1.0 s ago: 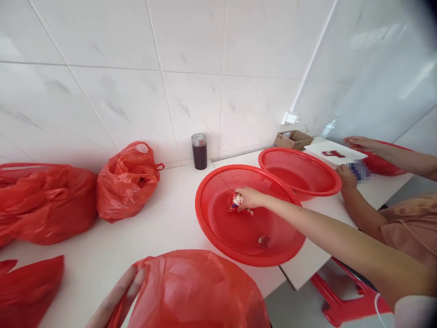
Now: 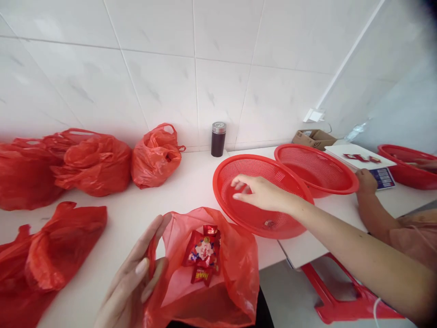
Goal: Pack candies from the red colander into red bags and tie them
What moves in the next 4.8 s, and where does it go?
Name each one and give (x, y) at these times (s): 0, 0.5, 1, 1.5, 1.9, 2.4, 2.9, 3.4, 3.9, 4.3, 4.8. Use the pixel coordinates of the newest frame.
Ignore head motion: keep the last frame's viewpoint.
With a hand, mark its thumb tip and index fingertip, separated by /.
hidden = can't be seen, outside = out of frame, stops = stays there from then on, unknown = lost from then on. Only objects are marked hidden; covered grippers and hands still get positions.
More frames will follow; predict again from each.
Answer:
red plastic bag: (205, 269) (199, 267) (200, 271) (177, 271) (176, 284) (173, 276) (165, 224) (174, 246) (163, 227) (151, 240) (160, 232)
handful of colorful wrapped candies: (203, 252) (204, 251) (201, 256) (186, 265) (175, 278) (158, 281) hidden hidden hidden hidden hidden
small dark red wrapped candy: (270, 224) (263, 220) (222, 215) (211, 256) (206, 271) hidden hidden hidden hidden hidden hidden
left hand: (151, 254)/(155, 227) (139, 261)/(130, 229) (146, 264)/(134, 231) (91, 267)/(83, 237) (64, 279)/(57, 255) (50, 262)/(32, 242) (80, 238)/(67, 210) (180, 193)/(166, 203) (160, 175)/(167, 180) (163, 175)/(156, 200) (139, 209)/(154, 207)
right hand: (235, 199)/(231, 191) (262, 224)/(264, 219) (213, 228)/(215, 218) (244, 252)/(241, 258) (261, 271)/(255, 268) (214, 186)/(208, 189) (215, 157)/(202, 150) (163, 175)/(149, 177) (173, 185)/(172, 182) (170, 183)/(169, 184) (158, 186)/(147, 190)

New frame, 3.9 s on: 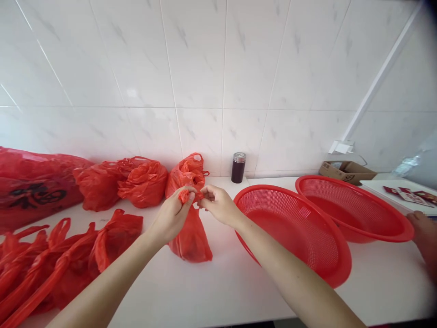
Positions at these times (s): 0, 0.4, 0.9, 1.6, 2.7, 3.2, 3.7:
red plastic bag: (190, 234) (181, 243) (187, 239) (186, 238) (192, 233) (188, 246) (195, 242)
left hand: (194, 193)/(197, 197) (194, 194)/(187, 212) (175, 218)/(184, 218) (163, 263)/(169, 271) (176, 223)/(180, 218) (157, 251)/(163, 252) (189, 230)/(190, 229)
right hand: (200, 202)/(200, 200) (200, 200)/(198, 201) (190, 202)/(182, 204) (211, 206)/(209, 214) (215, 211)/(213, 213) (218, 210)/(214, 212) (214, 209)/(212, 207)

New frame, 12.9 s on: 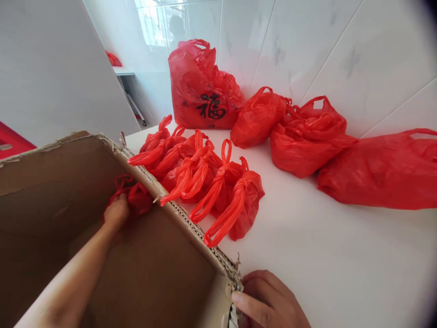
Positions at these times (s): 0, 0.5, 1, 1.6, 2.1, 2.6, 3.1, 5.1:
large cardboard box: (109, 241) (107, 245) (117, 237) (104, 276) (81, 314) (98, 257) (99, 261) (96, 278)
tied red candy bag: (242, 202) (242, 202) (242, 202) (252, 199) (181, 210) (136, 217) (134, 216) hidden
tied red candy bag: (222, 185) (222, 185) (222, 185) (222, 185) (222, 185) (222, 185) (222, 185) (142, 223)
right hand: (244, 310)/(232, 297) (248, 304)/(232, 297) (249, 305)/(227, 294) (250, 311)/(224, 291) (253, 311)/(227, 295) (250, 303)/(228, 292) stops

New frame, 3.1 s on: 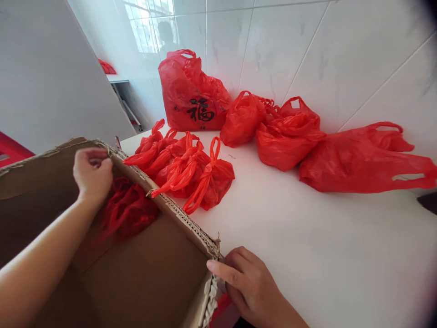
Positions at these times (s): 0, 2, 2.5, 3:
large cardboard box: (102, 241) (100, 253) (98, 257) (104, 255)
tied red candy bag: (213, 180) (141, 221) (140, 224) (138, 230)
left hand: (114, 164)/(109, 155) (140, 220)/(137, 213) unknown

